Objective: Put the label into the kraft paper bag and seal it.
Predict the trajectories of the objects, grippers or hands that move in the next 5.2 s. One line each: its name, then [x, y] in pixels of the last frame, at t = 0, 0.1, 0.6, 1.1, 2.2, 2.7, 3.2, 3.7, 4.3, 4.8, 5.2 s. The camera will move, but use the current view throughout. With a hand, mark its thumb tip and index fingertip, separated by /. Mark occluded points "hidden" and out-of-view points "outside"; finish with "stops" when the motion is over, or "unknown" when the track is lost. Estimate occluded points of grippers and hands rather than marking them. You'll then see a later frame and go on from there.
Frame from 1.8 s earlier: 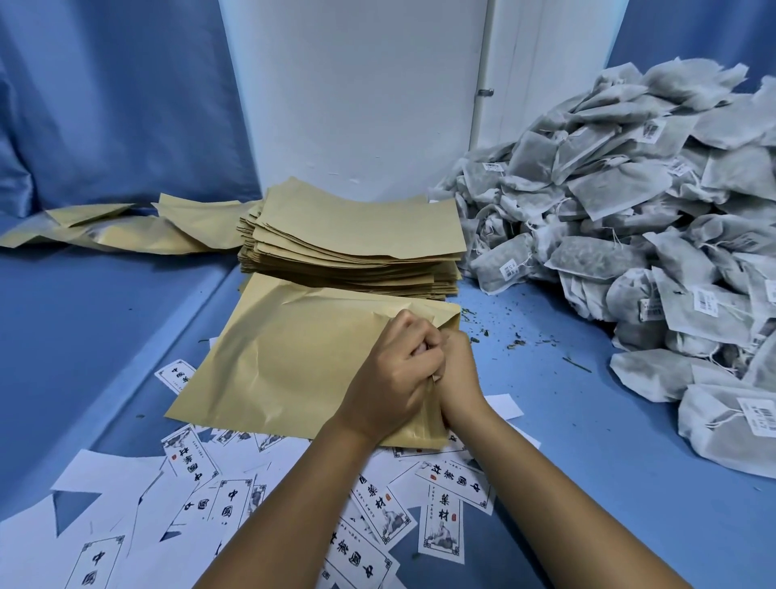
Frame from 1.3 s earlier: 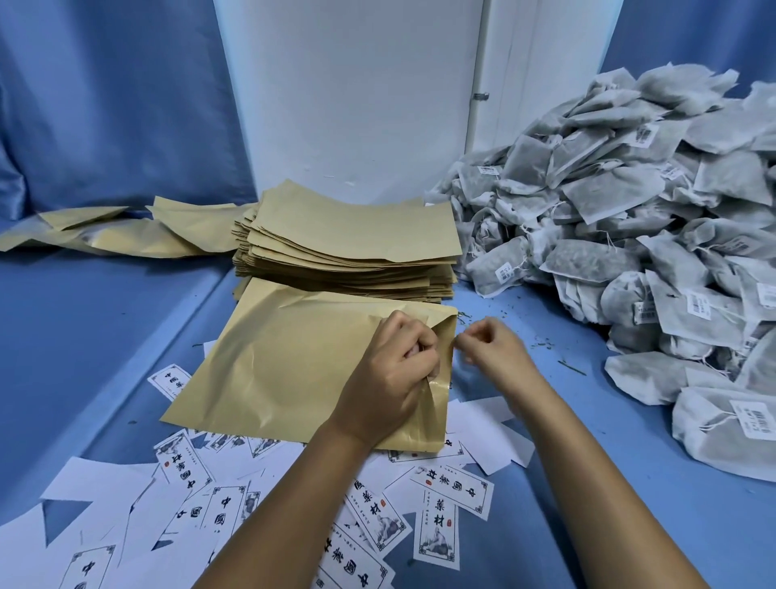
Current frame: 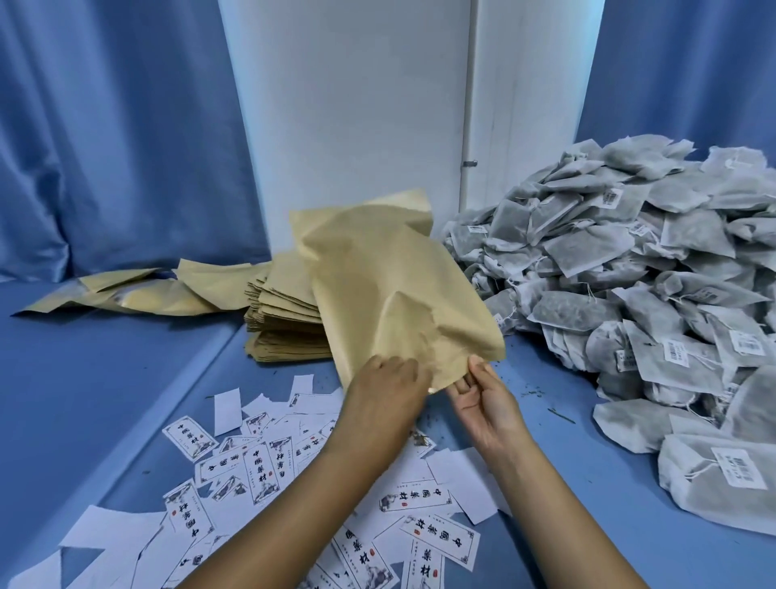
kraft paper bag: [394, 295] [398, 325] [391, 340] [377, 335] [387, 339] [389, 338] [392, 339] [400, 338] [406, 339] stops
left hand: [400, 416]/[418, 397] [374, 399]/[379, 400] [353, 375]/[355, 391] [368, 408]/[361, 402] [381, 405]/[376, 397] [383, 403]/[377, 397] [385, 401]/[379, 395] [398, 404]/[395, 404] [399, 408]/[401, 423] [397, 414]/[403, 428] [395, 411]/[398, 424]
right hand: [461, 356]/[458, 348] [446, 372]/[443, 368] [444, 379]/[443, 374] [454, 371]/[454, 372] [465, 368]/[473, 377] [452, 374]/[463, 384] [432, 381]/[434, 383] [420, 394]/[425, 393] [413, 399]/[416, 403] [401, 411]/[401, 421] [410, 402]/[414, 399]

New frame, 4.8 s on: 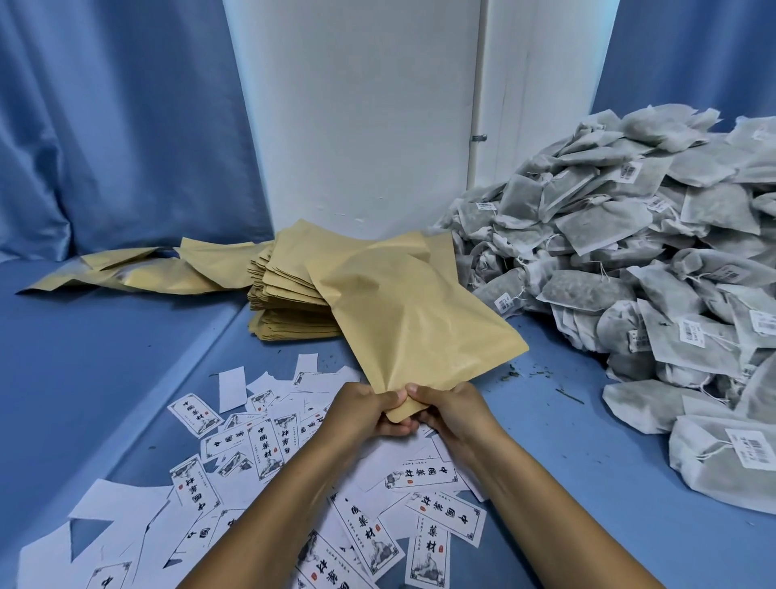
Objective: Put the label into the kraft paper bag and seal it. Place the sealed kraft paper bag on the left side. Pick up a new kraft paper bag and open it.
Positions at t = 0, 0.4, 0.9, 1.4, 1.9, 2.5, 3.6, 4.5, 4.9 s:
kraft paper bag: [412, 318] [413, 318] [412, 319] [409, 314] [297, 250] [83, 264] stops
pile of white printed labels: [346, 480] [346, 480] [346, 480] [346, 480] [346, 480] [346, 480] [346, 457] [384, 436] [364, 448]
left hand: [404, 394]/[409, 408] [402, 390]/[404, 403] [392, 392]/[392, 403] [359, 369]/[359, 367] [177, 277]/[176, 261] [114, 292]/[113, 292] [132, 378]/[153, 380] [266, 414]/[263, 391] [313, 398]/[286, 381]
right hand: [407, 391]/[407, 400] [416, 381]/[420, 378] [468, 351]/[478, 359] [483, 336]/[480, 342] [336, 251]/[328, 262] [167, 326]/[166, 322] outside [247, 493]/[275, 407] [367, 435]/[413, 390]

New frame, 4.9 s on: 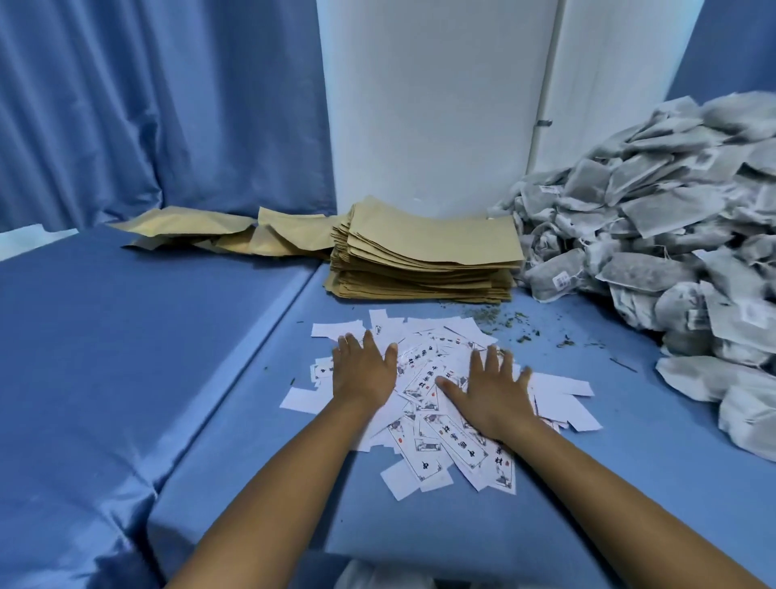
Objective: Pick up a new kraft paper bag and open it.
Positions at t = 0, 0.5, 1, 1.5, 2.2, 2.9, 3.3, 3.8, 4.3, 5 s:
kraft paper bag: [434, 236] [434, 236] [434, 236] [462, 223] [544, 256] [592, 199] [505, 307] [456, 344] [433, 342] [432, 347]
pile of white printed labels: [427, 395] [441, 400] [459, 370] [525, 365] stops
left hand: [391, 344]/[364, 330] [429, 345]/[403, 323] [547, 319]/[536, 315] [488, 276]/[497, 231] [572, 334]/[579, 307] [470, 214]/[483, 213] [566, 321]/[566, 309] [542, 353]/[514, 349] [500, 334]/[500, 340] [505, 338]/[516, 337]
right hand: [439, 377]/[476, 347] [456, 355]/[502, 351] [532, 348]/[525, 355] [570, 341]/[570, 339] [578, 292]/[577, 285] [601, 271]/[544, 269] [563, 290]/[543, 297] [525, 333]/[507, 340] [505, 332]/[504, 343] [507, 336]/[508, 348]

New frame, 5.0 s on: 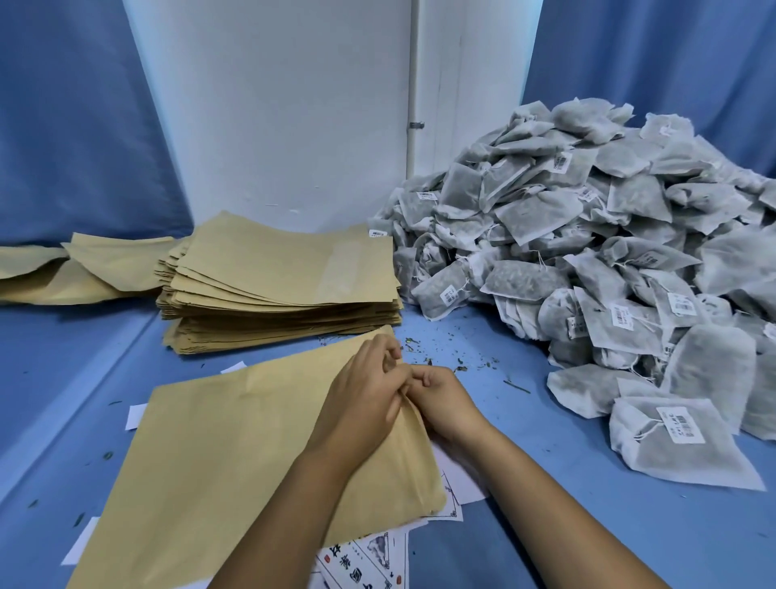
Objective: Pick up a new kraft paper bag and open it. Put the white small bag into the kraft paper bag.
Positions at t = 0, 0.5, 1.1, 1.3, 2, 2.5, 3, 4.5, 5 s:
kraft paper bag: [261, 461] [248, 466] [263, 465] [250, 467] [272, 461] [315, 454] [312, 447] [308, 448] [305, 458]
bunch of small white sachets: hidden hidden hidden hidden hidden hidden hidden [457, 336] [469, 348]
left hand: [389, 388]/[400, 385] [391, 381]/[394, 403] [342, 370]/[352, 391] [351, 370]/[363, 389] [380, 384]/[396, 391] [420, 382]/[433, 388] [416, 373]/[432, 381] [413, 368]/[429, 377] [409, 360]/[421, 368]
right hand: [392, 380]/[393, 399] [387, 404]/[387, 402] [403, 376]/[400, 372] [371, 406]/[386, 412] [546, 357]/[577, 313] [550, 348]/[585, 319] [472, 320]/[503, 289] [488, 325]/[495, 307] [506, 310]/[507, 317]

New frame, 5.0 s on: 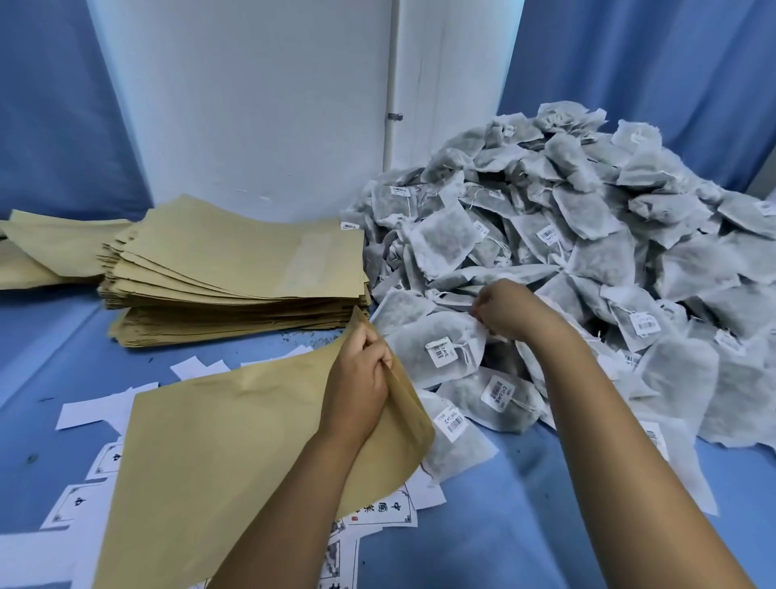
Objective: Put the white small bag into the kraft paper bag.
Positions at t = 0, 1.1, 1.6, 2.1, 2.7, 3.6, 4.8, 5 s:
kraft paper bag: [255, 461] [243, 467] [218, 409] [194, 390] [189, 449] [179, 442] [162, 442] [165, 422]
bunch of small white sachets: [434, 347] [392, 337] [387, 378] hidden hidden hidden hidden hidden
bunch of small white sachets: hidden hidden [399, 346] [399, 346] [399, 346] [386, 326] [319, 353] [333, 355]
left hand: [372, 359]/[383, 367] [358, 356]/[377, 361] [339, 342]/[348, 354] [354, 351]/[353, 363] [312, 327]/[316, 342] [318, 342]/[324, 360] [268, 329]/[280, 341] [301, 334]/[310, 353]
right hand: [473, 309]/[474, 317] [385, 340]/[392, 324] [354, 380]/[348, 372] [370, 354]/[370, 367] [428, 360]/[416, 355] [385, 359]/[394, 302] [372, 338]/[352, 327] [340, 359]/[339, 347]

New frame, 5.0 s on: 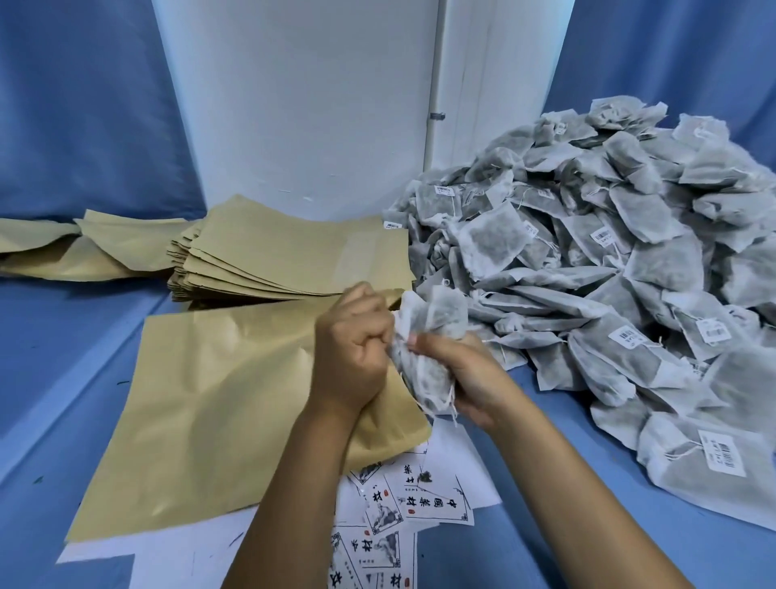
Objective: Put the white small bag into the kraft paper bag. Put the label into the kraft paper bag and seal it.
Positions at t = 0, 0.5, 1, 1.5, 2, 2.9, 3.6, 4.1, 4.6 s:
kraft paper bag: [242, 407] [239, 416] [260, 423] [257, 420] [251, 415] [295, 387] [337, 377] [361, 341] [382, 309]
bunch of small white sachets: [429, 346] [417, 320] hidden hidden hidden hidden hidden hidden hidden
white paper label: [453, 403] [453, 403] [453, 403] [453, 403] [429, 394] hidden hidden hidden hidden
left hand: [363, 329]/[374, 348] [386, 331]/[391, 350] [368, 319]/[377, 339] [375, 323]/[384, 345] [360, 331]/[373, 348] [381, 326]/[392, 344] [487, 337]/[454, 272] unknown
right hand: [398, 355]/[397, 343] [388, 344]/[398, 354] [393, 382]/[374, 370] [407, 368]/[398, 352] [437, 394]/[446, 391] [412, 335]/[416, 342] [477, 296]/[421, 305] unknown

